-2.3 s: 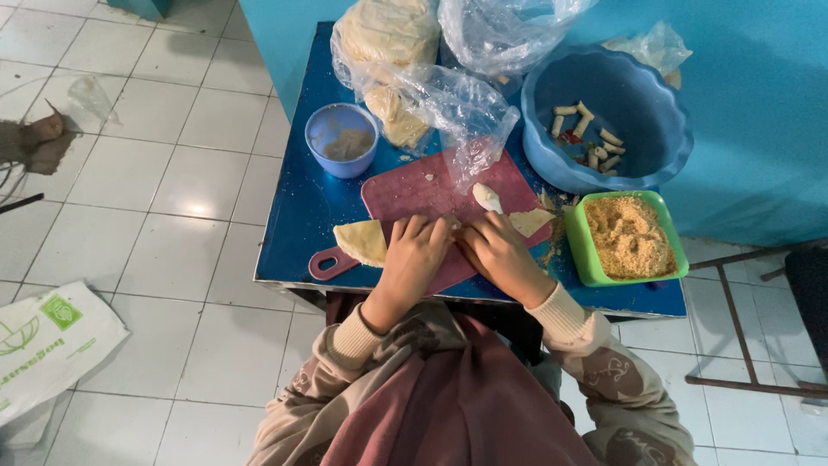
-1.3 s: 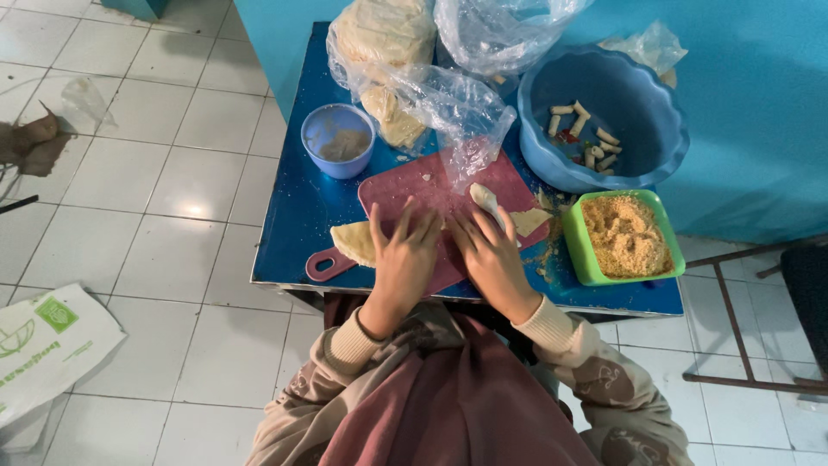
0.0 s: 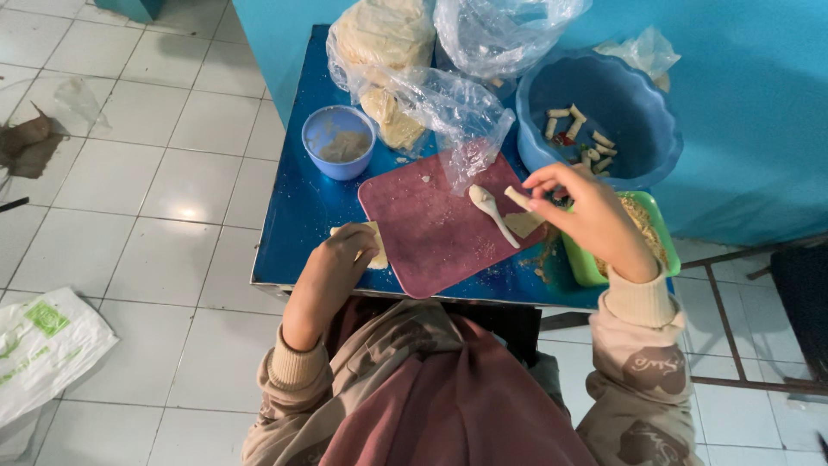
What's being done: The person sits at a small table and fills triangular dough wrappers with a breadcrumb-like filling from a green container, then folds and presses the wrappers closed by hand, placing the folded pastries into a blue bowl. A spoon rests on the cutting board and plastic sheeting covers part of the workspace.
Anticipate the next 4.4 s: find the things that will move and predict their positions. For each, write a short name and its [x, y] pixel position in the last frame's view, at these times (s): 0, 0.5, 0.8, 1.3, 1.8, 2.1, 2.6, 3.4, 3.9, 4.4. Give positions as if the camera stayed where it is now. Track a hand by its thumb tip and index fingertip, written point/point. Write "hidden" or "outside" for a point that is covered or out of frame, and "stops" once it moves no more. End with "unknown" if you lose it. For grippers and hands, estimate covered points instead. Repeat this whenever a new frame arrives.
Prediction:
triangular dough wrapper: hidden [375, 235] [384, 243] [330, 206] [458, 243] stops
white plastic spoon: [490, 210] [490, 210] [490, 210] [490, 210] [489, 203] [486, 204] [489, 217] [469, 225] [471, 224] [472, 215]
left hand: [377, 251]/[375, 249] [369, 227]/[364, 221] [383, 236]/[381, 231] [307, 194]/[305, 183] [447, 232]/[449, 216] [441, 254]/[427, 238] [443, 255]/[443, 246] [437, 248]/[434, 236] stops
right hand: [531, 205]/[531, 187] [541, 180]/[547, 155] [413, 264]/[395, 245] [395, 278]/[380, 247] [487, 215]/[498, 205] [489, 219]/[496, 195] [502, 234]/[503, 218] [482, 244]/[469, 233] [496, 242]/[468, 228] [490, 234]/[465, 216]

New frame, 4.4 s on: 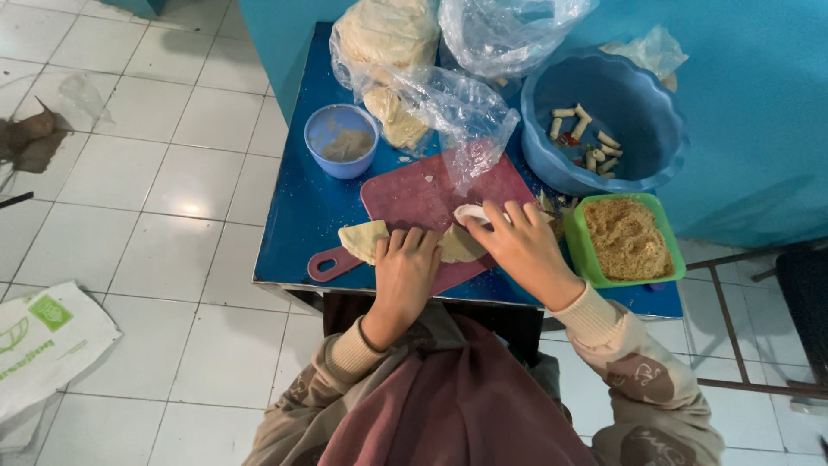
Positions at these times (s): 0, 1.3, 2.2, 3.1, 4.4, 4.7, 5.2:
left hand: [438, 248]/[436, 238] [437, 250]/[431, 238] [433, 251]/[426, 238] [443, 260]/[426, 227] [437, 252]/[428, 239] [447, 248]/[440, 234] [451, 253]/[452, 247]
right hand: [492, 235]/[468, 216] [533, 223]/[536, 221] [605, 221]/[610, 226] [456, 258]/[459, 241] [466, 249]/[469, 239] [480, 245]/[486, 238] [474, 246]/[483, 240]

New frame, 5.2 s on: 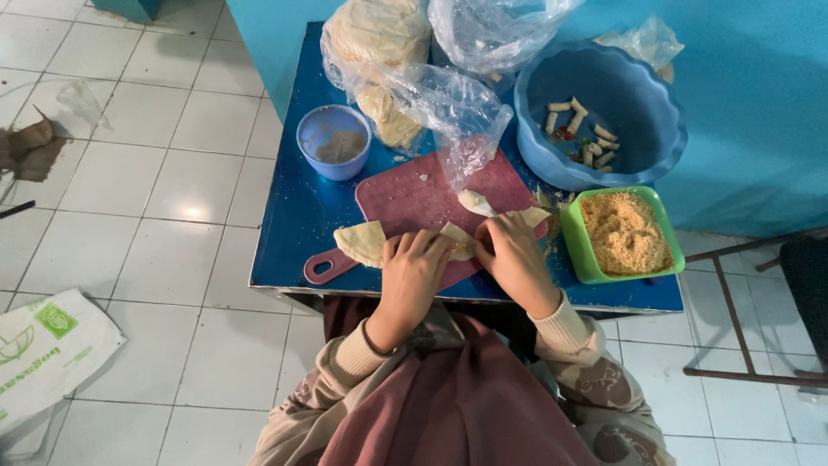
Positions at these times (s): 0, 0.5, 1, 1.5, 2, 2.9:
right hand: [473, 244]/[481, 237] [466, 248]/[468, 236] [463, 257]/[457, 245] [456, 262]/[457, 242] [463, 249]/[462, 242] [463, 251]/[461, 237]

